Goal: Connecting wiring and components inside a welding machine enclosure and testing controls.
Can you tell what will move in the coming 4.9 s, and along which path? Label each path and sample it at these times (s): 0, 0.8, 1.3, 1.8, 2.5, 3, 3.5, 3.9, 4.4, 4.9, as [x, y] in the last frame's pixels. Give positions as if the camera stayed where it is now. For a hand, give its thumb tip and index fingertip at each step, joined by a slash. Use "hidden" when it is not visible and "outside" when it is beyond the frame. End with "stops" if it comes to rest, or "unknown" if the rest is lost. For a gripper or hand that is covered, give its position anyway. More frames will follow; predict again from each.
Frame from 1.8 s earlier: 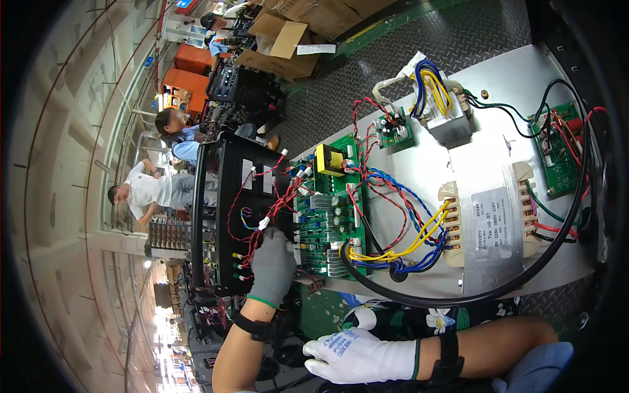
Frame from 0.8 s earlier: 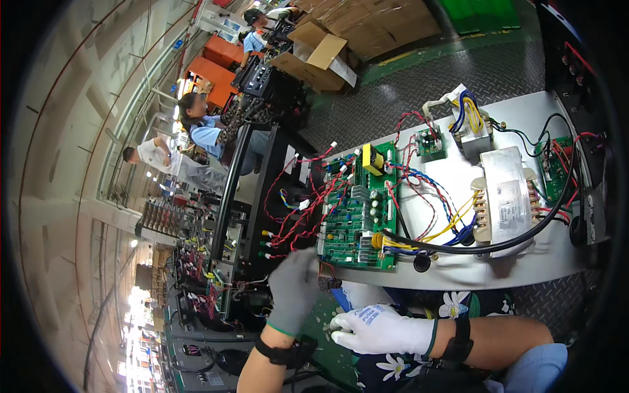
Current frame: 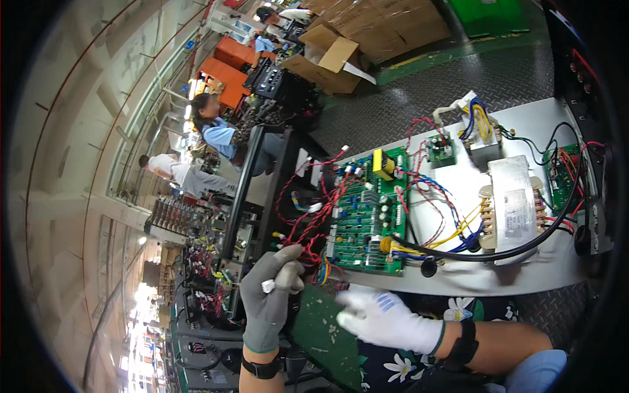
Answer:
red twisted wires with white connectors: [307, 236] [315, 238] [314, 227] [314, 227] [316, 224] [331, 207] [318, 228] [321, 216] stops
left hand: [298, 263]/[302, 250] [344, 286]/[345, 271] [342, 266]/[339, 262] [345, 264]/[343, 262] [316, 248]/[315, 235] [330, 217]/[333, 211] [342, 267]/[349, 253] [322, 231]/[321, 228] [316, 231]/[312, 233] [317, 234]/[314, 234]
right hand: [343, 319]/[342, 301] [356, 281]/[350, 269] [345, 341]/[352, 332] [345, 346]/[353, 336] [346, 348]/[353, 338] [343, 341]/[348, 331] [355, 260]/[353, 259] [338, 311]/[344, 309] [333, 334]/[336, 329] [333, 341]/[334, 331]

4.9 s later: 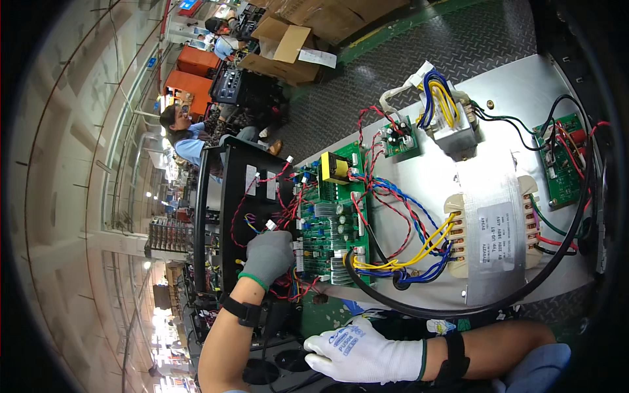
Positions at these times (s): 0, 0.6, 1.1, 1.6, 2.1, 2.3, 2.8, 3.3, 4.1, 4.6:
red twisted wires with white connectors: [287, 226] [278, 245] [284, 228] [288, 249] [288, 234] [287, 230] [286, 229] [287, 231] [280, 256] [274, 276]
left hand: [289, 246]/[286, 246] [299, 270]/[294, 258] [288, 222]/[288, 218] [304, 258]/[305, 245] [292, 237]/[292, 235] [286, 234]/[285, 235] [286, 239]/[285, 239] [288, 237]/[286, 239] [289, 241]/[290, 230] [308, 331]/[302, 319]
right hand: [311, 361]/[314, 348] [316, 353]/[322, 342] [317, 347]/[322, 337] [324, 286]/[325, 251] [316, 331]/[318, 316] [315, 341]/[316, 325] [309, 355]/[308, 333] [310, 357]/[309, 334] [327, 345]/[331, 329] [323, 360]/[326, 340]

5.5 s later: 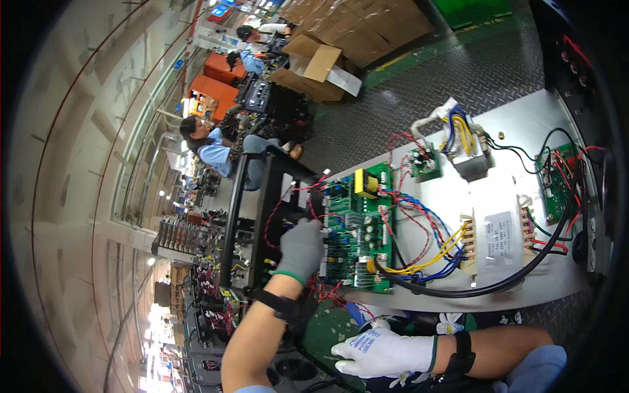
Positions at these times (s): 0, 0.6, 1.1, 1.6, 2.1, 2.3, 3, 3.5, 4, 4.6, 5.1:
left hand: [318, 234]/[316, 231] [337, 230]/[334, 223] [268, 297]/[268, 288] [284, 274]/[286, 257] [293, 256]/[300, 249] [297, 247]/[307, 245] [286, 260]/[300, 258] [291, 272]/[296, 263] [293, 272]/[296, 263] [291, 314]/[299, 304] [315, 238]/[317, 227]
right hand: [340, 368]/[339, 352] [351, 359]/[352, 344] [353, 352]/[358, 339] [301, 263]/[304, 251] [310, 264]/[316, 255] [271, 261]/[259, 245] [292, 253]/[292, 241] [295, 270]/[310, 252] [296, 263]/[313, 257] [332, 298]/[335, 285] [349, 358]/[351, 348]

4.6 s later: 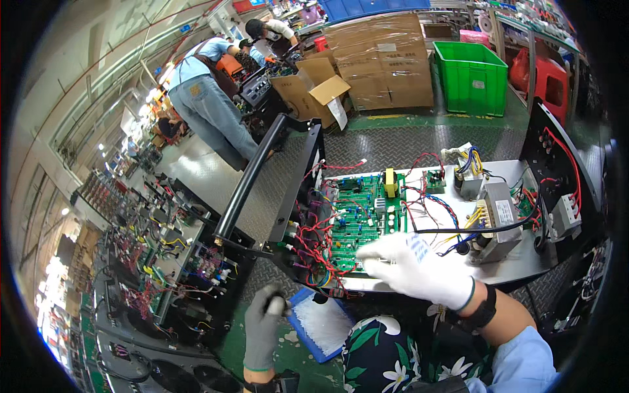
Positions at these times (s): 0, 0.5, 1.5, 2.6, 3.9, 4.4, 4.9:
left hand: [277, 298]/[285, 289] [318, 221]/[320, 211] [311, 215]/[306, 218] [320, 222]/[308, 221] [311, 221]/[307, 218] [232, 211]/[233, 193] [253, 277]/[245, 249]
right hand: [369, 264]/[363, 256] [356, 347]/[349, 340] [406, 354]/[394, 355] [407, 349]/[393, 347] [429, 289]/[408, 295] [580, 263]/[591, 242] [579, 201]/[585, 191]

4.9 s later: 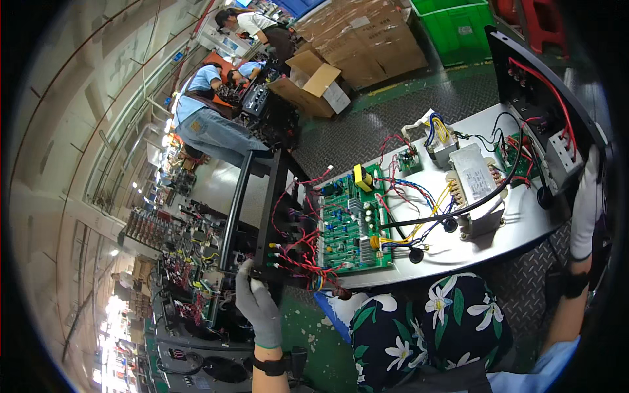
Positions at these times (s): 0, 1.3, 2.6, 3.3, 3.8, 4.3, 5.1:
open black welding machine: [405, 204] [437, 206] [560, 162] [572, 183] stops
black and silver control knob: hidden hidden hidden hidden [478, 271] [473, 284] [563, 307]
left hand: [250, 281]/[242, 261] [343, 263]/[348, 254] [463, 190]/[475, 182] [465, 223]/[471, 216] [474, 258]/[491, 259] [465, 277]/[481, 278] [485, 287]/[495, 269]
right hand: [590, 156]/[596, 142] [431, 276]/[447, 236] [587, 267]/[601, 235] [587, 270]/[587, 271] [524, 305]/[540, 285] [470, 298]/[478, 268] [554, 323]/[573, 292]

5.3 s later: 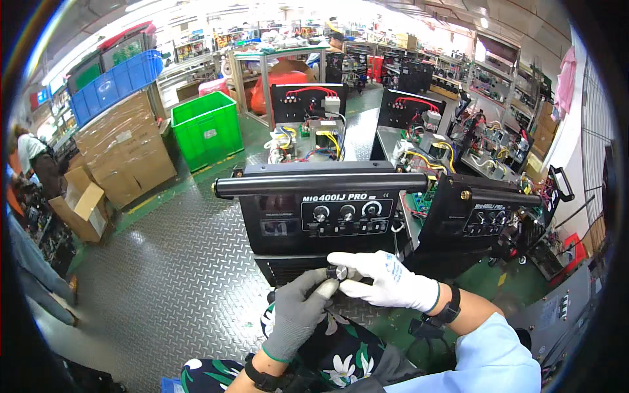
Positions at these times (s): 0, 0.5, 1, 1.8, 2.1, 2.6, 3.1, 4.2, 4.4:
open black welding machine: [316, 192] [316, 192] [316, 192] [316, 192] [316, 192] [316, 192] [316, 192] [251, 203] [239, 212]
black and silver control knob: [338, 273] [371, 212] [370, 214] [370, 213] [370, 212] [370, 211] [368, 211] hidden hidden
left hand: [331, 285]/[331, 274] [252, 262]/[233, 246] [262, 254]/[252, 235] [257, 223]/[256, 216] [257, 223]/[259, 215] [258, 224]/[260, 216] [247, 248]/[235, 233] [220, 315]/[198, 284] [220, 318]/[198, 291]
right hand: [345, 286]/[333, 257] [375, 221]/[370, 200] [373, 222]/[367, 203] [373, 221]/[367, 204] [373, 218]/[367, 202] [373, 219]/[367, 202] [371, 224]/[371, 195] [297, 278]/[303, 244] [335, 205]/[358, 186]

